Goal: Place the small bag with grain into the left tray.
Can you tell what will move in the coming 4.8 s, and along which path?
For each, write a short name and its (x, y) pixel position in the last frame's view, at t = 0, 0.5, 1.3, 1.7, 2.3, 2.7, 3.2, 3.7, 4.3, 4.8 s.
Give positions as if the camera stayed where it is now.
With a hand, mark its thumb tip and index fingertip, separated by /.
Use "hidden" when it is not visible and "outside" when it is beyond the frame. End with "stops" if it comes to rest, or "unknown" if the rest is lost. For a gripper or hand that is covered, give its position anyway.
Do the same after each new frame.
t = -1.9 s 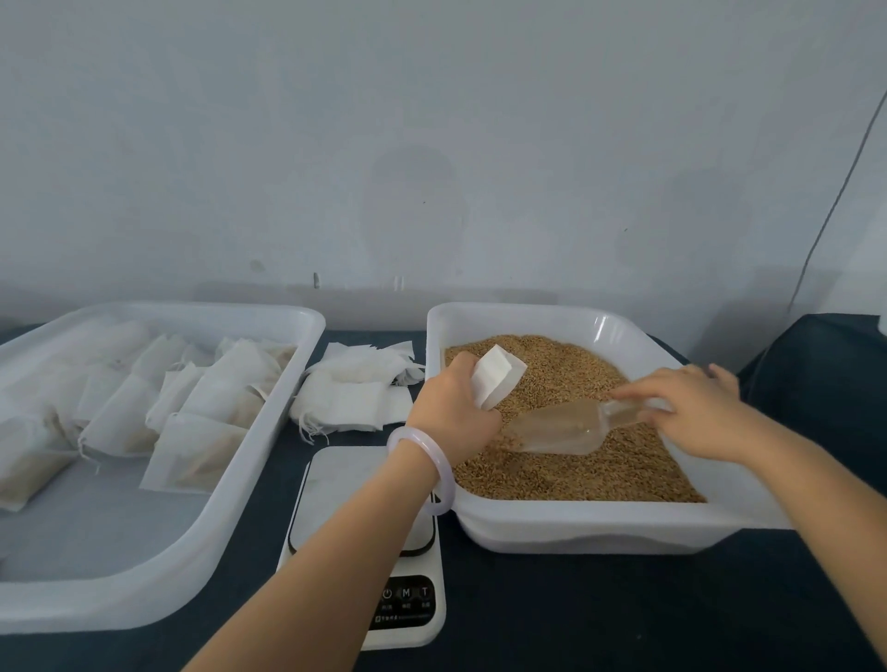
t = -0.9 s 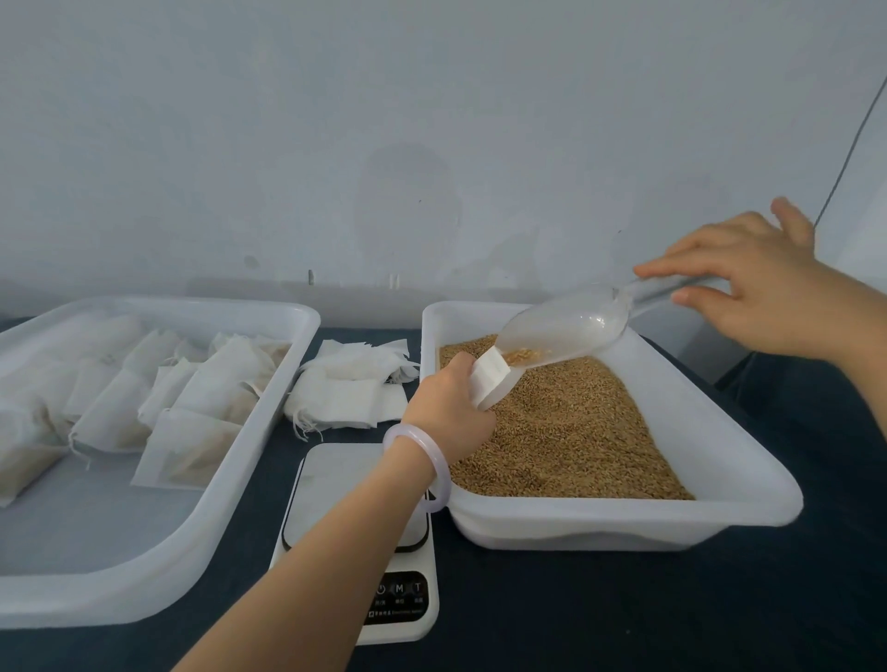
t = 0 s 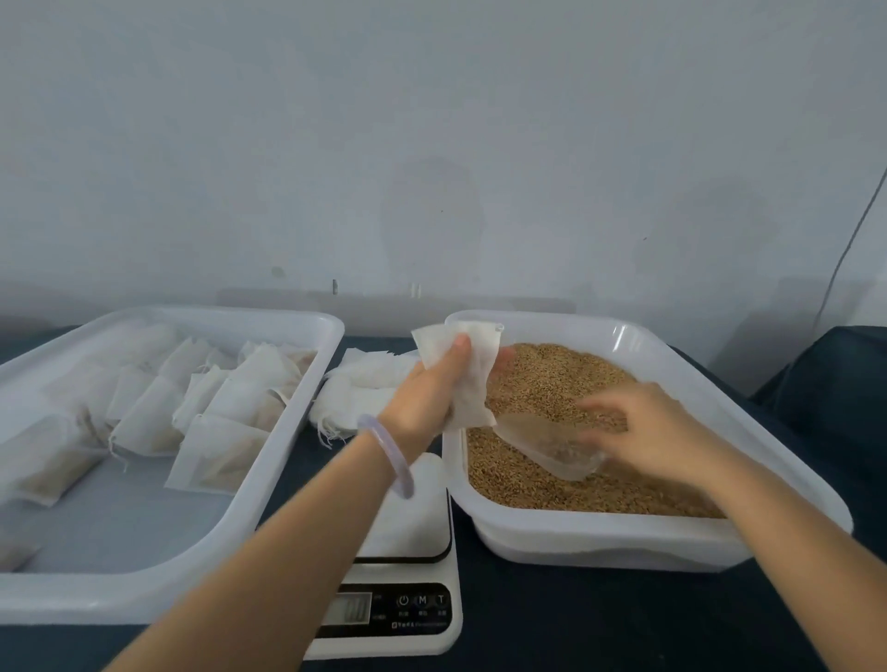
clear plastic scoop: (557, 448) (527, 451) stops
small white drawstring bag: (464, 371) (380, 424) (384, 475) (382, 469) (382, 464) (382, 466) (382, 466) (386, 449) (312, 379) (243, 448)
left hand: (467, 332)/(508, 352) (385, 440)/(381, 422) (379, 476)/(366, 471) (378, 471)/(372, 458) (384, 442)/(372, 448) (383, 447)/(373, 449) (385, 447)/(373, 451) (385, 456)/(357, 448) (298, 380)/(282, 380) (230, 426)/(223, 440)
right hand: (563, 434)/(558, 400) (377, 433)/(395, 439) (379, 479)/(411, 463) (372, 470)/(393, 461) (377, 463)/(379, 445) (377, 464)/(380, 446) (376, 467)/(380, 448) (384, 436)/(393, 440) (335, 414)/(333, 391) (241, 416)/(242, 432)

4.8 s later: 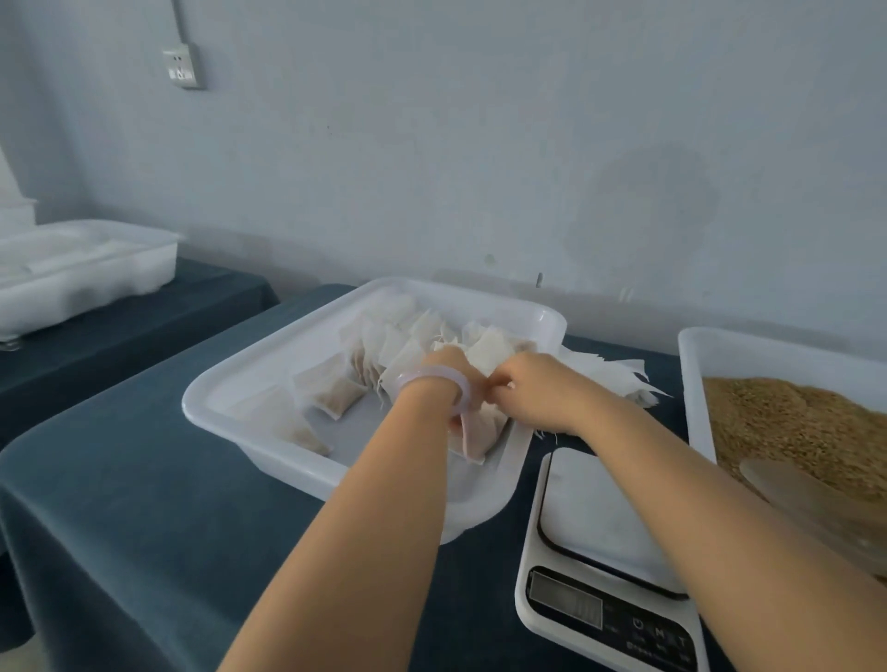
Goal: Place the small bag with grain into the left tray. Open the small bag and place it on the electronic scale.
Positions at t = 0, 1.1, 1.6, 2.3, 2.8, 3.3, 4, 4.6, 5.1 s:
small white drawstring bag: (478, 416) (475, 417) (448, 408) stops
small white drawstring bag: hidden hidden hidden (621, 408) (675, 386) (666, 420) (684, 451) (700, 442) (705, 466)
left hand: (469, 394)/(465, 404) (451, 358)/(457, 366) (593, 417)/(607, 420) (599, 431)/(623, 358) (673, 381)/(678, 379) (690, 420)/(653, 412) (715, 462)/(718, 452) (686, 472)/(732, 457) (759, 501)/(768, 471)
right hand: (492, 389)/(486, 402) (552, 344)/(543, 356) (587, 419)/(588, 426) (619, 389)/(636, 409) (703, 396)/(715, 383) (685, 502)/(697, 449) (707, 458)/(699, 424) (739, 432)/(726, 436) (784, 480)/(785, 516)

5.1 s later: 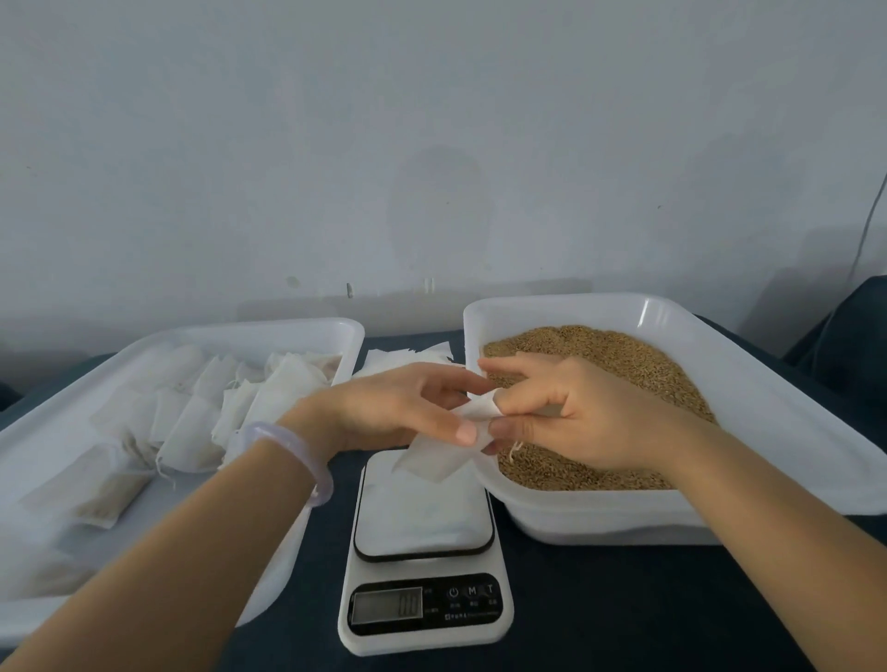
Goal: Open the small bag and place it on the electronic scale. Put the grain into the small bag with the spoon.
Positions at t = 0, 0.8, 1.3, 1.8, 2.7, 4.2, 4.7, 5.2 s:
clear plastic scoop: (572, 430) (588, 429) (597, 393) (563, 391) (628, 366) (648, 413) (634, 385) (607, 342)
small white drawstring bag: (450, 438) (490, 383) (521, 370) (529, 375) (532, 390) (532, 402) stops
left hand: (483, 454)/(507, 419) (536, 420)/(526, 392) (557, 384)/(519, 370) (557, 392)/(523, 363) (561, 422)/(524, 396) (546, 424)/(528, 393) stops
right hand: (495, 429)/(513, 455) (649, 455)/(645, 432) (643, 395)/(654, 398) (590, 390)/(597, 393) (716, 339)/(689, 330) (693, 361)/(669, 353) (710, 369)/(690, 358) (689, 286)/(659, 273)

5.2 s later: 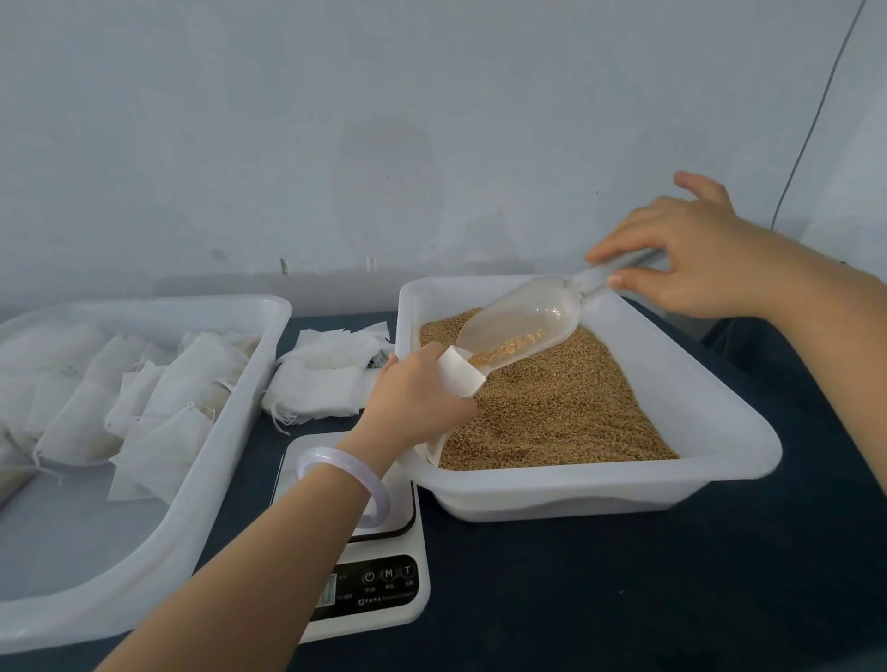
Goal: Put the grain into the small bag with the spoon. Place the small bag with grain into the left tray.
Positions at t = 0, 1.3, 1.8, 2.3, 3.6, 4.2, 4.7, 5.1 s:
clear plastic scoop: (529, 320) (547, 337) (526, 316) (553, 370) (501, 412) stops
small white drawstring bag: (456, 380) (459, 380) (455, 380) (457, 377) (396, 345) (333, 431) (339, 445) (334, 437)
left hand: (471, 401)/(455, 370) (470, 399)/(455, 374) (471, 400)/(456, 371) (476, 392)/(456, 370) (405, 379)/(398, 354) (329, 434)/(306, 439) (339, 460)/(335, 441) (332, 450)/(314, 438)
right hand: (607, 265)/(581, 251) (624, 316)/(606, 303) (611, 262)/(585, 247) (618, 346)/(605, 335) (385, 355)/(389, 332) (337, 449)/(364, 422) (341, 462)/(361, 434) (335, 447)/(355, 431)

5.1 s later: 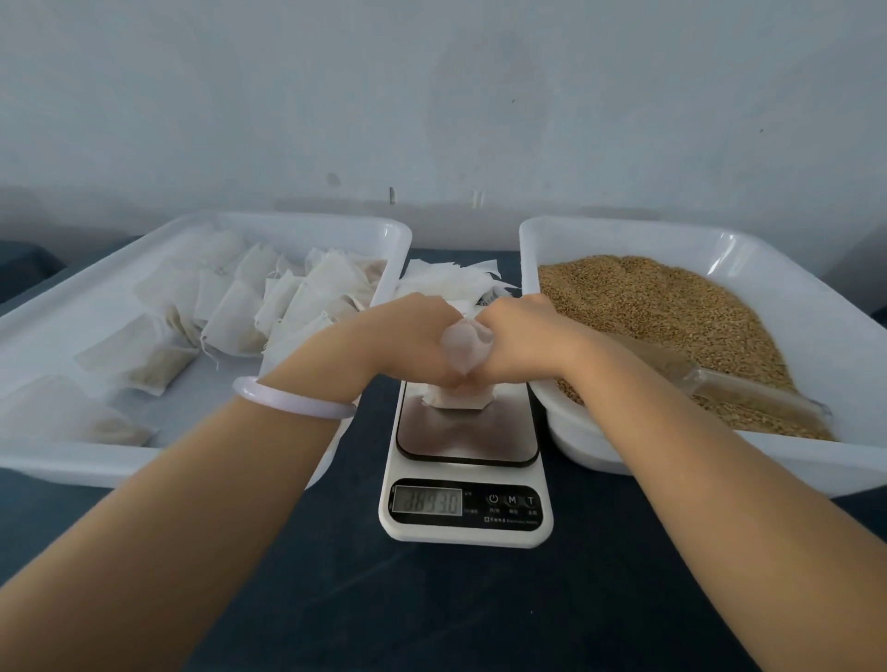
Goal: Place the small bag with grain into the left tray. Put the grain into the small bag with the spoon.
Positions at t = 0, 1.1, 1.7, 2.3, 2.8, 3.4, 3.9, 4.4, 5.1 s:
clear plastic scoop: (663, 364) (663, 364) (663, 364) (663, 364) (663, 364) (685, 320) (658, 336) (683, 306) (816, 235)
small white drawstring bag: (463, 363) (466, 362) (462, 339) (462, 317) (469, 312) (464, 309) (466, 318) (609, 266) (617, 313)
left hand: (459, 375)/(448, 360) (463, 368)/(471, 336) (474, 322)/(439, 327) (491, 353)/(502, 327) (490, 345)/(493, 343) (479, 366)/(490, 330) (489, 366)/(491, 337) (623, 311)/(620, 269) (630, 339)/(614, 308)
right hand: (461, 373)/(484, 361) (459, 359)/(459, 333) (463, 318)/(481, 287) (491, 259)/(498, 302) (675, 326)/(671, 320) (703, 332)/(707, 342) (683, 332)/(671, 329) (702, 316)/(694, 312) (871, 221)/(850, 203)

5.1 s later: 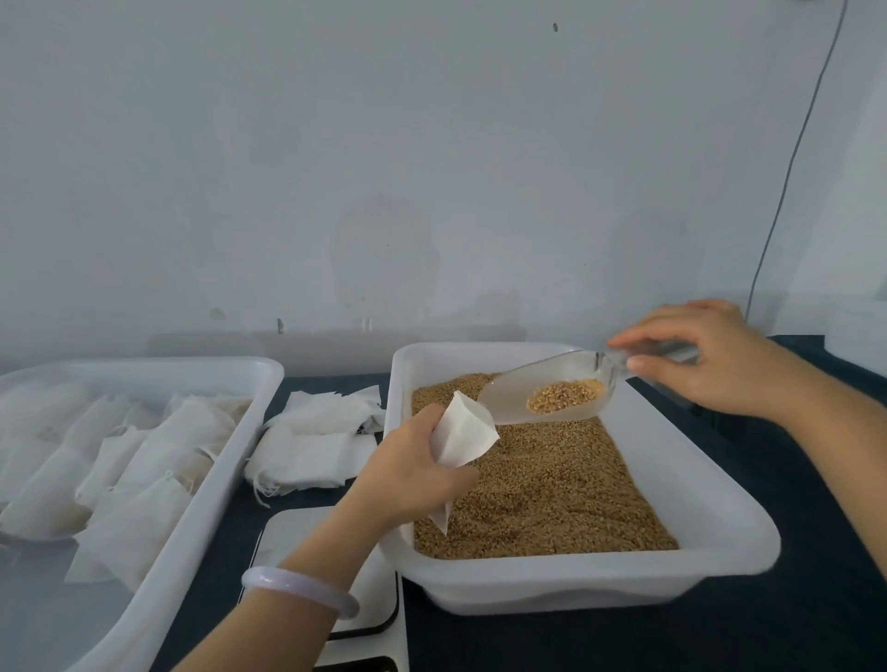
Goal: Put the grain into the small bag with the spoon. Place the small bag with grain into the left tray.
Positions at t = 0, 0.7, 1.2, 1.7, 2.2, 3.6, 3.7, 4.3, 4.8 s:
clear plastic scoop: (554, 388) (536, 389) (537, 388) (538, 389) (541, 389) (496, 501) stops
small white drawstring bag: (460, 443) (465, 451) (464, 450) (467, 452) (466, 451) (413, 418) (398, 412) (314, 510) (319, 522)
left hand: (473, 468)/(458, 438) (488, 470)/(459, 447) (489, 470)/(465, 441) (488, 469)/(462, 443) (489, 466)/(462, 441) (424, 360)/(457, 406) (381, 339)/(457, 418) (307, 511)/(265, 508) (313, 510)/(281, 515)
right hand: (619, 358)/(599, 347) (599, 347)/(574, 332) (599, 346)/(577, 331) (599, 347)/(576, 329) (605, 351)/(583, 335) (439, 451)/(444, 418) (373, 450)/(391, 411) (335, 484)/(358, 498) (330, 510)/(349, 510)

